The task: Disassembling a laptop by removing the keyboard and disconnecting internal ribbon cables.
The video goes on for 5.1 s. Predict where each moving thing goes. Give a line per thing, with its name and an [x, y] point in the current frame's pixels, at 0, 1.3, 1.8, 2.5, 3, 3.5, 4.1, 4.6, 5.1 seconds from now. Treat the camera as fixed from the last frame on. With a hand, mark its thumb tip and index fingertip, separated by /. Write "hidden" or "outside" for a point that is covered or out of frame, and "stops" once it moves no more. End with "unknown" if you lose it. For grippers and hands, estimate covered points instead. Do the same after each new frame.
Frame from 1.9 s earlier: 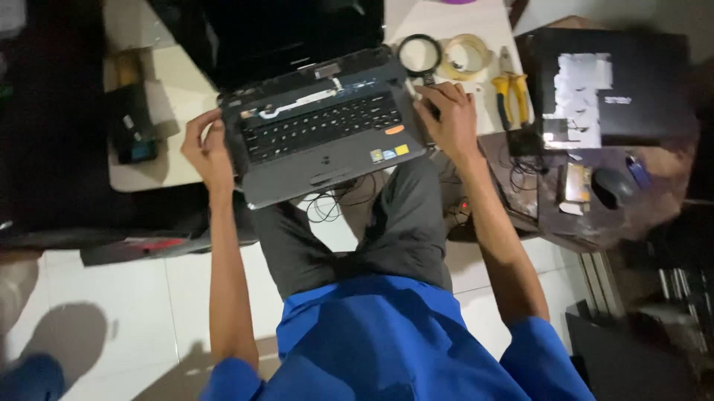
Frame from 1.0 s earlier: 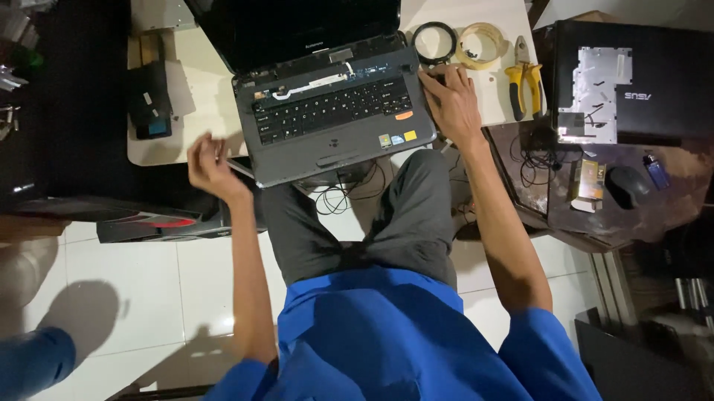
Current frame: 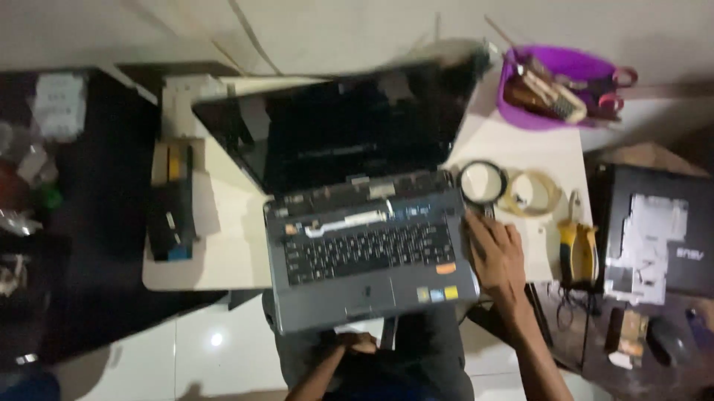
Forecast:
small orange-handled screwdriver: hidden hidden hidden hidden hidden hidden [444, 121] [457, 128] [453, 132]
gray Lenovo laptop: [366, 236] [366, 236] [366, 236] [355, 157] stops
left hand: [360, 329]/[361, 346] [370, 266]/[370, 259] [401, 256]/[407, 245] [372, 224]/[391, 194] [365, 167]/[369, 149] [368, 141]/[367, 116] [376, 119]/[373, 115] [383, 149]/[375, 116] [372, 134]/[370, 121]
right hand: [472, 237]/[466, 215] [465, 142]/[469, 129] [454, 153]/[451, 141] [450, 147]/[448, 143] [461, 138]/[460, 134] [458, 126]/[466, 129] [446, 131]/[446, 117] [442, 126]/[459, 143] [441, 129]/[452, 144]

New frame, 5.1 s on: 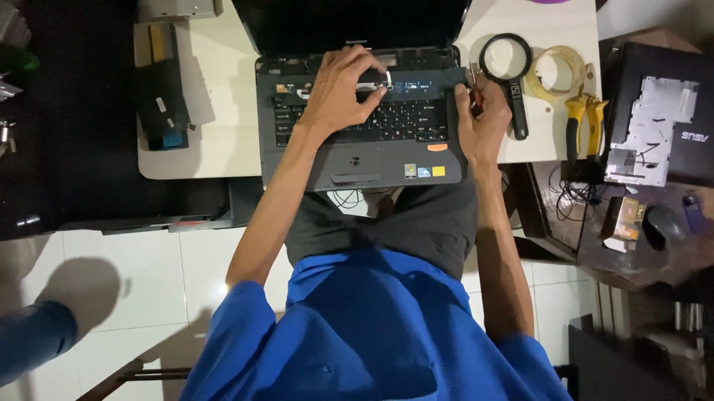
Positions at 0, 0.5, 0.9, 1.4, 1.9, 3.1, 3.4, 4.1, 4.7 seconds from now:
small orange-handled screwdriver: [475, 89] [479, 94] [478, 93] [478, 93] [479, 83] [401, 78] [399, 78] [408, 72] [401, 64]
left hand: [384, 90]/[382, 75] [382, 85]/[383, 66] [390, 105]/[389, 69] [386, 92]/[386, 72] [387, 85]/[384, 74] [380, 88]/[383, 74] [382, 88]/[383, 72] [377, 76]/[382, 71] [370, 73]/[375, 73]
right hand: [462, 86]/[472, 103] [465, 90]/[477, 109] [465, 91]/[469, 87] [465, 89]/[470, 93] [487, 90]/[476, 69] [398, 79]/[397, 75] [399, 83]/[398, 78] [398, 74]/[398, 73] [387, 83]/[405, 86]

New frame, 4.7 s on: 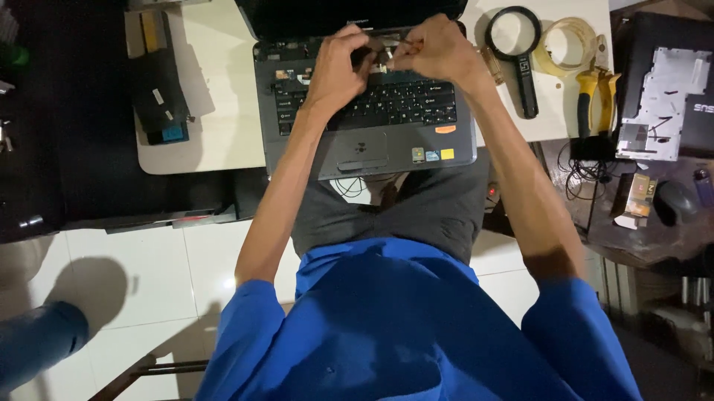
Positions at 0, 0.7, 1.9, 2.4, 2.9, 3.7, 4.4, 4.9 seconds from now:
small orange-handled screwdriver: [404, 43] [402, 44] [405, 49] [409, 48] [410, 47] [406, 50] [501, 95] [480, 85]
right hand: [390, 65]/[408, 67] [392, 58]/[414, 65] [394, 58]/[419, 66] [394, 58]/[421, 65] [390, 59]/[421, 64] [394, 58]/[423, 67] [496, 86]/[493, 77] [522, 74]/[535, 61]

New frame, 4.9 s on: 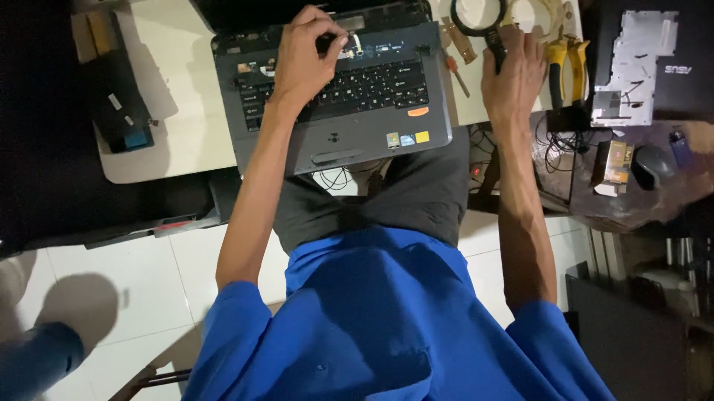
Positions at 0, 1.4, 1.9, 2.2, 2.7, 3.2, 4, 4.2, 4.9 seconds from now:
black magnifying glass: [484, 22] [376, 74] stops
left hand: [344, 36]/[344, 35] [344, 36]/[343, 33] [344, 36]/[344, 34] [346, 36]/[343, 33] [345, 35]/[343, 33] [350, 37]/[348, 28] [362, 62]/[366, 42] [362, 61]/[365, 43] [349, 42]/[354, 31]
right hand: [491, 49]/[503, 34] [398, 94]/[411, 79] stops

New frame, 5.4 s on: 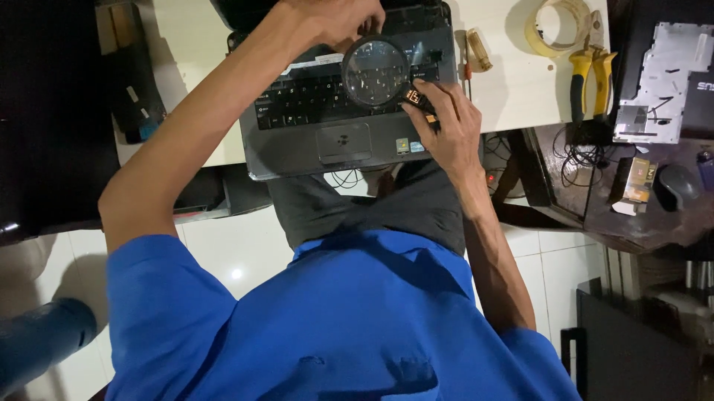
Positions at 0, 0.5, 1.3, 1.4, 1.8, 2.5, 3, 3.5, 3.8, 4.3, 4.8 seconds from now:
left hand: [351, 50]/[368, 38] [363, 49]/[371, 41] [374, 55]/[379, 40] [373, 55]/[377, 39] [376, 57]/[375, 42] [379, 55]/[377, 47] [374, 58]/[375, 42] [374, 54]/[376, 40] [374, 54]/[376, 41] [373, 51]/[374, 41] [335, 16]/[350, 6]
right hand: [406, 102]/[417, 85] [406, 101]/[416, 80] [399, 102]/[413, 88] [396, 101]/[412, 87] [392, 101]/[407, 86] [388, 100]/[404, 85] [390, 98]/[404, 84] [390, 98]/[404, 85] [389, 97]/[404, 86] [390, 97]/[404, 84] [396, 96]/[412, 81]

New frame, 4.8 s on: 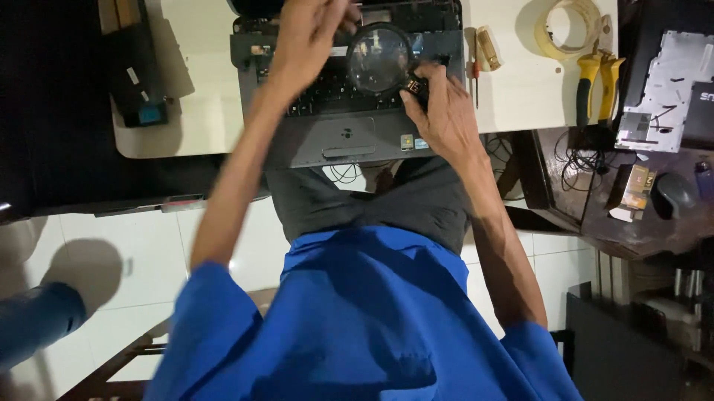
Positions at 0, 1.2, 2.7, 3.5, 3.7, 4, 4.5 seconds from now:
black magnifying glass: [390, 67] [360, 91] [364, 87] [365, 86] [356, 84] [250, 76] [233, 83]
laptop button panel strip with white ribbon cable: [346, 50] [341, 51] [332, 53] [330, 52] [331, 51] [343, 49] [353, 51]
left hand: [345, 5]/outside [364, 127]/[342, 76] [365, 122]/[366, 103] [366, 120]/[366, 101] [357, 115]/[331, 131] [257, 106]/[253, 109] [243, 101]/[233, 112]
right hand: [403, 91]/[419, 76] [378, 52]/[380, 43] [390, 60]/[380, 44] [395, 60]/[384, 40] [391, 52]/[386, 22] [379, 41]/[387, 47] [421, 195]/[421, 189]

